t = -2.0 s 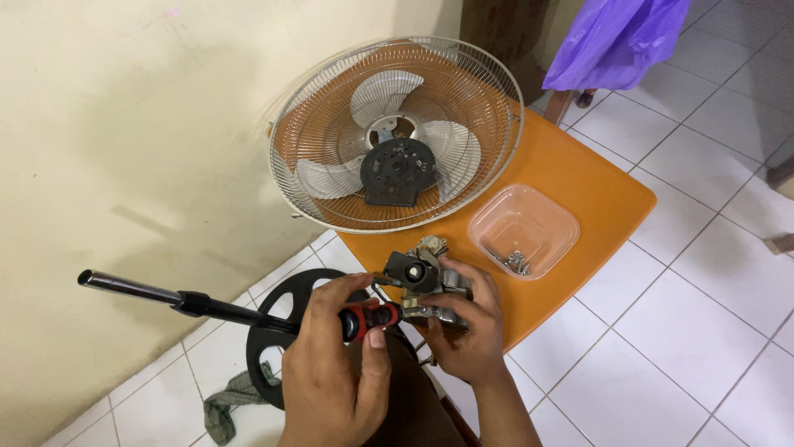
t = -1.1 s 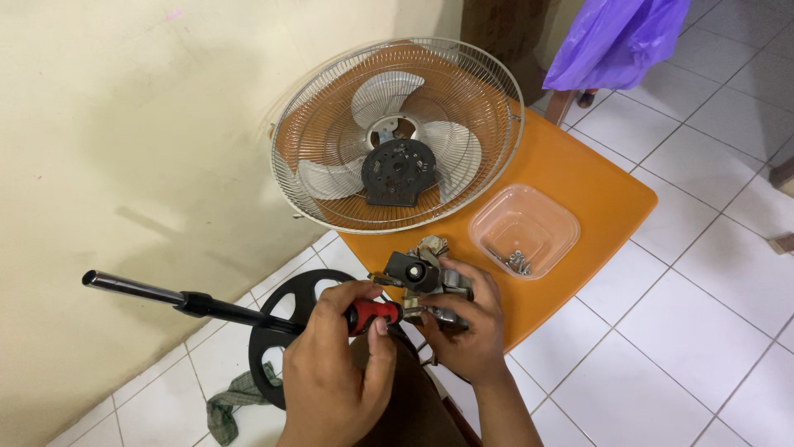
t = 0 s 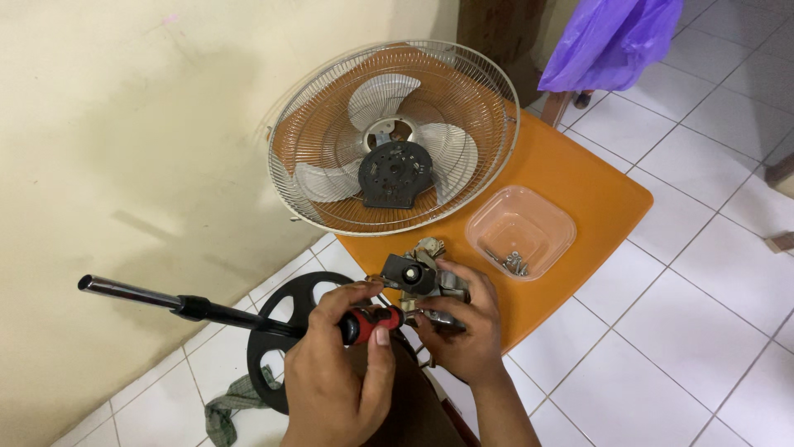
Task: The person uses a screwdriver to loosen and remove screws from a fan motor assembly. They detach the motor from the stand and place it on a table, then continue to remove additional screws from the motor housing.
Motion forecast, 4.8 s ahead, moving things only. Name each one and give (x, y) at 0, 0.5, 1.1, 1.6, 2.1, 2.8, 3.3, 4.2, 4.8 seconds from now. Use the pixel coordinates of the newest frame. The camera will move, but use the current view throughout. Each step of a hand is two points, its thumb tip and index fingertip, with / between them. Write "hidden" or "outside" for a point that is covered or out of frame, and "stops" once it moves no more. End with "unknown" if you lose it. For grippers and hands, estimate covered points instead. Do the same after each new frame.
red and black screwdriver: (378, 320) (377, 321) (374, 318) (374, 321) (359, 344) (324, 396) (396, 376) (432, 372) (439, 332)
small metal screw: hidden hidden hidden hidden hidden (472, 373) (535, 365) (608, 316) hidden
left hand: (380, 324)/(357, 288) (376, 319)/(354, 297) (375, 316)/(350, 298) (375, 320)/(348, 300) (343, 346)/(310, 328) (241, 420)/(227, 382) (343, 393)/(327, 368) (406, 399)/(403, 365) (417, 363)/(413, 335)
right hand: (417, 317)/(420, 301) (416, 316)/(420, 301) (417, 312)/(421, 299) (420, 310)/(422, 297) (431, 319)/(432, 307) (470, 389)/(459, 367) (532, 374)/(524, 357) (612, 327)/(600, 311) (529, 234)/(529, 229)

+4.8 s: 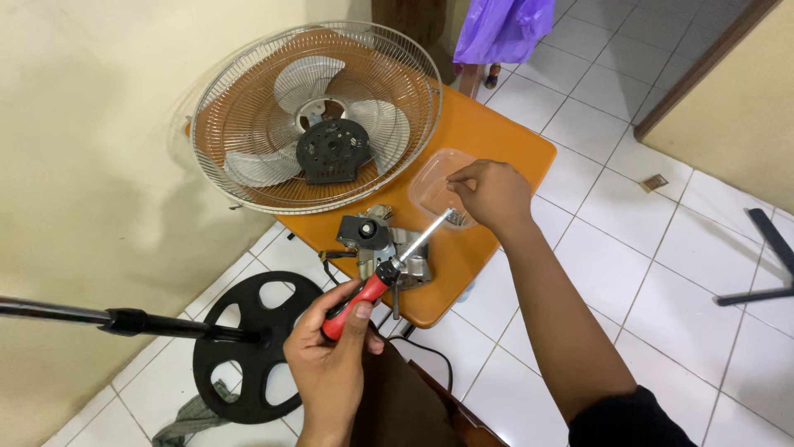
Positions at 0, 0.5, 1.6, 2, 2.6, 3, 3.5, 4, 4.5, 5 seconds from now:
red and black screwdriver: (385, 274) (390, 255) (366, 267) (334, 299) (328, 316) (294, 318) (289, 296) (308, 287) (308, 284) (312, 280)
left hand: (369, 304)/(362, 283) (378, 275)/(372, 263) (349, 290)/(348, 276) (313, 316)/(314, 304) (292, 343)/(293, 326) (257, 334)/(275, 314) (254, 308)/(265, 293) (281, 293)/(285, 283) (287, 287)/(283, 278) (308, 279)/(296, 266)
right hand: (453, 186)/(452, 182) (456, 186)/(455, 189) (411, 249)/(406, 239) (410, 264)/(408, 221) (401, 265)/(383, 246) (372, 288)/(359, 269) (387, 269)/(376, 247) (371, 273)/(370, 257) stops

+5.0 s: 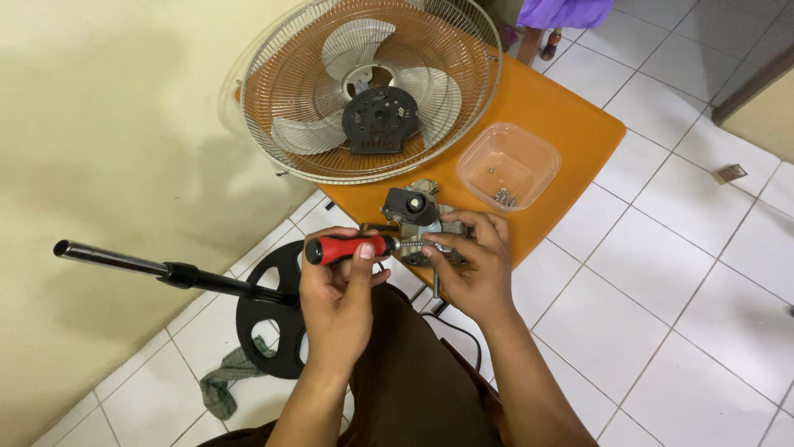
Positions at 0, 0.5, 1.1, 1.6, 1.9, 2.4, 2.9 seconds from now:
red and black screwdriver: (370, 248) (374, 224) (418, 211) (419, 218) (422, 214) stops
metal fan motor assembly: (424, 225) (426, 225) (435, 229) (441, 230) stops
left hand: (367, 247)/(354, 233) (394, 226)/(378, 219) (422, 220)/(405, 168) (422, 220)/(423, 173) (429, 223)/(425, 181) (429, 223)/(425, 182) (436, 224)/(422, 184)

